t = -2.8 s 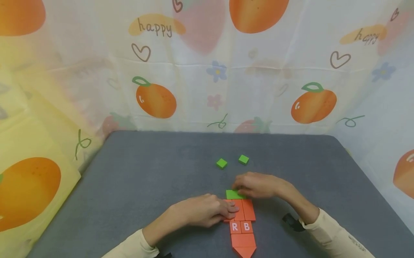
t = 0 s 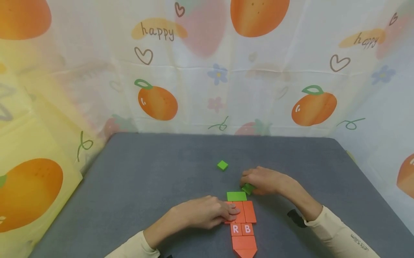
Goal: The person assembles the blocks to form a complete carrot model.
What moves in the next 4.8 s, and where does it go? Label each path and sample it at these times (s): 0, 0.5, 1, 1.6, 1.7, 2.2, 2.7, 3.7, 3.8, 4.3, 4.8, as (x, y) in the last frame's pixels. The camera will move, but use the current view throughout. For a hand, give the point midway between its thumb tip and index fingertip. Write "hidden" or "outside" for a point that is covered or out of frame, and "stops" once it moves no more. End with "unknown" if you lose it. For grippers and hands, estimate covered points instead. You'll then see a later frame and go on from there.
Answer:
small green square block: (223, 166) (223, 166) (223, 166) (223, 166) (223, 166) (223, 166) (223, 166) (216, 164) (215, 166) (224, 189) (225, 190)
left hand: (227, 221) (226, 221) (226, 221) (226, 220) (226, 220) (226, 221) (229, 219) (212, 164) (213, 168) (222, 192) (224, 193)
right hand: (243, 189) (242, 189) (242, 188) (241, 191) (242, 193) (250, 216) stops

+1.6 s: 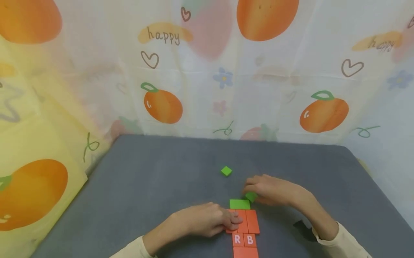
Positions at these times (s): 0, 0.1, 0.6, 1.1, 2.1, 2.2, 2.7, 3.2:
small green square block: (226, 171) (226, 171) (226, 171) (226, 171) (220, 169) (219, 171) (227, 195) (228, 196)
left hand: (229, 228) (228, 228) (229, 229) (232, 228) (216, 169) (217, 173) (225, 198) (227, 200)
right hand: (244, 198) (246, 201) (254, 225) stops

